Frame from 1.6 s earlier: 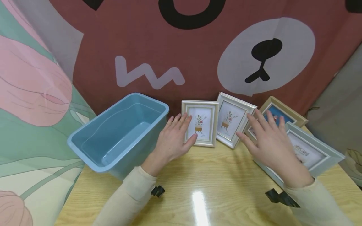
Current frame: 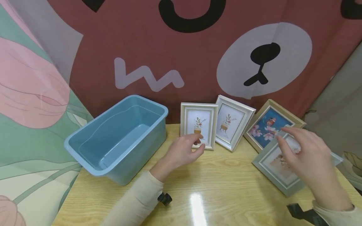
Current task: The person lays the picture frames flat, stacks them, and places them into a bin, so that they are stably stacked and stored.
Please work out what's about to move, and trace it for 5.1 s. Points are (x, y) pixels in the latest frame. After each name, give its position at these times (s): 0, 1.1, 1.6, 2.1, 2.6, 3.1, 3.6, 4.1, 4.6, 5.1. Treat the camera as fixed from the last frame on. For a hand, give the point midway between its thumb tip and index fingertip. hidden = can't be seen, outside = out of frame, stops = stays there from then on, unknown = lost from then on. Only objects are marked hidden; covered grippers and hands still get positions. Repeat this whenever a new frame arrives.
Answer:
gray-green picture frame with pink flower print: (293, 159) (293, 159) (293, 159) (291, 160) (291, 161) (291, 160) (288, 162) (281, 161) (272, 158) (262, 156)
left hand: (206, 143) (215, 148) (220, 150) stops
right hand: (282, 134) (324, 137) (333, 146) (328, 150) (327, 151) (330, 150) (328, 149) (322, 147) (308, 143) (299, 141)

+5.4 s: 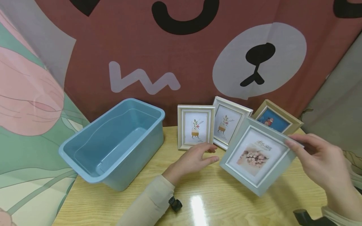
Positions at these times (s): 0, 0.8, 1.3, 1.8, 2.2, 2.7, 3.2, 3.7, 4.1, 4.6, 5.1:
gray-green picture frame with pink flower print: (257, 156) (245, 155) (237, 156) (233, 158) (231, 159) (230, 158) (229, 158) (229, 157) (228, 157) (227, 157) (223, 156)
left hand: (220, 153) (217, 156) (212, 155) (212, 157) (212, 160) (211, 161) (209, 160) (207, 164) (204, 170) (202, 166) (196, 162)
right hand: (292, 139) (277, 135) (266, 135) (262, 136) (258, 137) (258, 137) (257, 136) (257, 136) (257, 136) (255, 138) (254, 141)

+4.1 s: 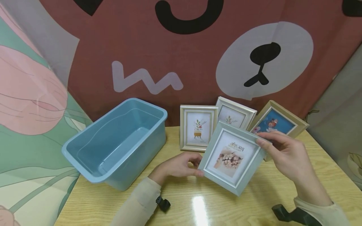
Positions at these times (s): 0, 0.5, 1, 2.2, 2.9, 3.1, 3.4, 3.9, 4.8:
gray-green picture frame with pink flower print: (231, 158) (230, 158) (226, 157) (216, 155) (215, 158) (215, 159) (214, 159) (215, 161) (211, 165)
left hand: (207, 171) (205, 167) (199, 163) (187, 155) (184, 153) stops
right hand: (261, 137) (259, 139) (258, 142) (256, 151) (253, 160) (253, 162) (252, 165) (251, 167) (247, 174)

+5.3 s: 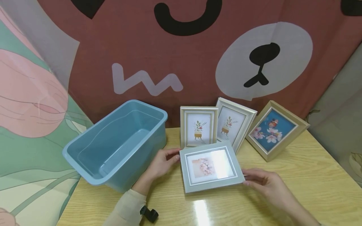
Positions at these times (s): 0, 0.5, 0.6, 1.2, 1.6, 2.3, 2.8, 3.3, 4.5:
gray-green picture frame with pink flower print: (210, 166) (209, 169) (208, 170) (208, 171) stops
left hand: (182, 154) (183, 155) (183, 156) (183, 159) (183, 160) (180, 154) (178, 147) (178, 146) (179, 141)
right hand: (243, 178) (239, 184) (239, 185) (237, 187) (237, 188) (237, 177) (236, 160) (236, 153) (236, 134)

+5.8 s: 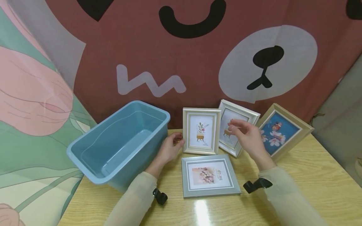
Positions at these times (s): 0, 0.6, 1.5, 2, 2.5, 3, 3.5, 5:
right hand: (232, 124) (226, 119) (221, 117) (221, 116) (223, 114) (224, 112) (226, 112) (226, 108)

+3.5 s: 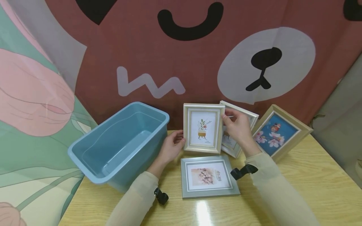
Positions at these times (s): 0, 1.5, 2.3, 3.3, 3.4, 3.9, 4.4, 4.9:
left hand: (186, 135) (185, 136) (186, 137) (188, 137) (188, 137) (189, 138) (188, 140) (186, 144)

